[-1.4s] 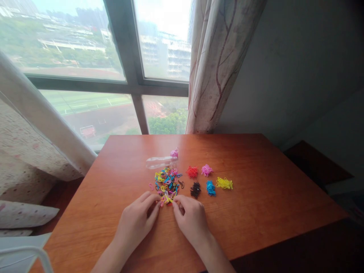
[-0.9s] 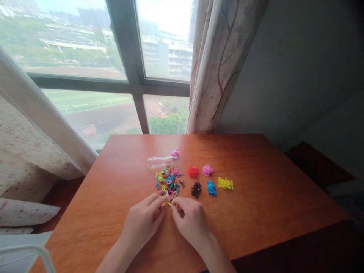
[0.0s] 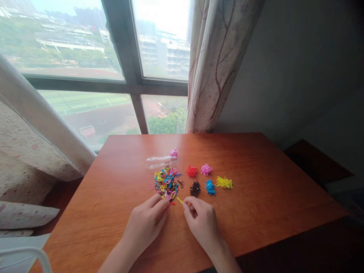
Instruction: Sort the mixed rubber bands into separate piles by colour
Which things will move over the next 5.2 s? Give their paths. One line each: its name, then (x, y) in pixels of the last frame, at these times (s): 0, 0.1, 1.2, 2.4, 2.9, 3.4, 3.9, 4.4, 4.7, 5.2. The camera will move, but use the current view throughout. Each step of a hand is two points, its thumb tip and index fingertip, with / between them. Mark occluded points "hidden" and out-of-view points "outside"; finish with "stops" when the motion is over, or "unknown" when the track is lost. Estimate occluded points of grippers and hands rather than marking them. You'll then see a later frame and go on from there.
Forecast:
yellow rubber band: (180, 200) (191, 197) hidden hidden hidden hidden hidden hidden hidden hidden
red rubber band: (172, 204) (172, 204) (170, 207) (186, 175) (186, 168) hidden hidden hidden hidden hidden
left hand: (165, 208)/(170, 206) (168, 209)/(172, 210) (165, 208)/(168, 207) (182, 178)/(182, 181) (183, 169)/(183, 171) (156, 197)/(160, 196) (158, 202)/(160, 202) stops
right hand: (187, 204)/(184, 207) (198, 200)/(194, 203) (211, 192)/(208, 193) (188, 210)/(184, 213) (188, 210)/(184, 214) (187, 211)/(184, 216) (185, 206)/(182, 211) (179, 202)/(176, 200) (177, 201)/(173, 197) (179, 204)/(178, 207)

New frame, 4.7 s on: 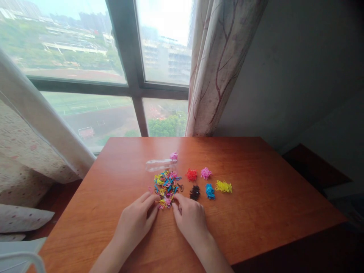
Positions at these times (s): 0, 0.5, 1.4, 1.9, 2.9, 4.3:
black rubber band: (172, 202) (174, 206) (197, 196) hidden hidden hidden
pink rubber band: hidden hidden hidden hidden (169, 200) (209, 171)
right hand: (177, 205)/(173, 201) (179, 208)/(178, 211) (200, 197)/(199, 198) (184, 205)/(181, 209) (174, 203)/(169, 204) (212, 170)/(210, 173)

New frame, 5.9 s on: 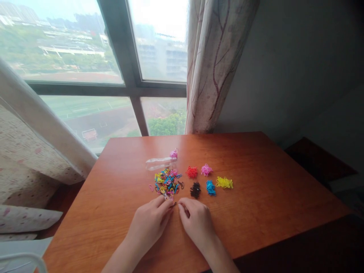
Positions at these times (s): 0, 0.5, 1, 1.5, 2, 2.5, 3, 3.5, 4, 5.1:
dark brown rubber band: (173, 204) (172, 202) (172, 205) (173, 204) (194, 187) hidden hidden hidden hidden hidden
left hand: (167, 208)/(171, 207) (169, 206)/(172, 205) (167, 207)/(171, 204) (168, 205)/(171, 204) (189, 191)/(192, 194) (165, 196)/(165, 198) (158, 204)/(160, 203) (158, 205)/(161, 204) (158, 206)/(161, 204) (164, 207)/(167, 205)
right hand: (183, 205)/(179, 210) (183, 205)/(179, 208) (184, 205)/(179, 207) (184, 206)/(180, 208) (187, 216)/(183, 222) (184, 213)/(181, 217) (173, 206)/(170, 206) (174, 203)/(171, 204) (181, 202)/(178, 206) (178, 203)/(174, 206)

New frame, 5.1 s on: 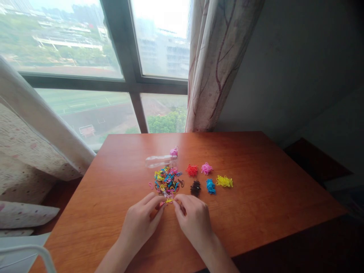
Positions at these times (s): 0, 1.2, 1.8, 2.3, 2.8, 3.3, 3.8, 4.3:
yellow rubber band: (169, 201) (223, 182) hidden hidden hidden hidden hidden hidden
red rubber band: hidden hidden (163, 204) (163, 204) (164, 204) (166, 193) (188, 166) (194, 167)
left hand: (163, 205)/(166, 203) (159, 204)/(163, 203) (157, 202)/(158, 200) (157, 203)/(160, 202) (160, 206)/(160, 208) (165, 195)/(167, 196) (185, 169)/(186, 173) (191, 168)/(193, 171)
right hand: (178, 201)/(174, 204) (223, 183)/(222, 184) (180, 204)/(178, 209) (180, 205)/(178, 209) (180, 205)/(177, 209) (176, 204)/(173, 205) stops

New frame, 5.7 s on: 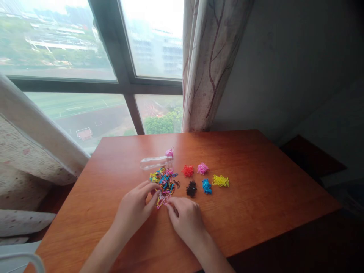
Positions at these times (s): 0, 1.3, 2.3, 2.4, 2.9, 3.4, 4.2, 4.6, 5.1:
pink rubber band: (166, 203) (209, 167) hidden hidden hidden hidden hidden hidden hidden
yellow rubber band: hidden hidden hidden hidden hidden (162, 204) (160, 204) (162, 209) (161, 214)
left hand: (159, 193)/(161, 192) (157, 205)/(158, 204) (154, 205)/(157, 204) (155, 205)/(157, 205) (155, 205)/(156, 207) (156, 207)/(160, 207) (157, 210)/(158, 213) stops
right hand: (172, 206)/(167, 206) (213, 169)/(213, 170) (191, 192)/(187, 194) (184, 199)/(180, 203) (177, 206)/(173, 210) (177, 206)/(172, 209) (166, 206)/(164, 207) (169, 206)/(167, 208) (167, 216)/(164, 216)

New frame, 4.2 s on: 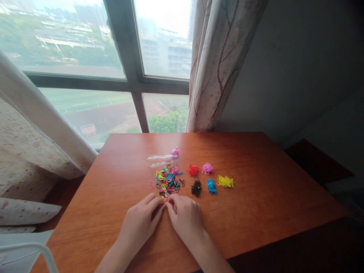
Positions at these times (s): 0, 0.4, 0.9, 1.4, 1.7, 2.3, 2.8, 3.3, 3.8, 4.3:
yellow rubber band: (165, 201) (167, 206) (166, 211) (168, 212) (169, 211) (201, 193) (231, 183) hidden hidden hidden
pink rubber band: hidden hidden (167, 203) (167, 203) (167, 203) (167, 203) (167, 203) (168, 201) (204, 169) (209, 166)
left hand: (163, 206)/(163, 209) (162, 206)/(164, 208) (162, 207)/(164, 208) (162, 207)/(164, 208) (163, 207)/(165, 207) (162, 206)/(164, 208) (163, 206)/(164, 206) (164, 203)/(166, 205) (202, 174)/(201, 176) (206, 170)/(205, 172)
right hand: (171, 203)/(169, 204) (174, 203)/(171, 205) (172, 212)/(169, 212) (175, 213)/(169, 213) (176, 212)/(173, 215) (206, 196)/(204, 196) (237, 185)/(236, 186) (216, 193)/(213, 191) (198, 205)/(192, 204) (198, 205)/(191, 204)

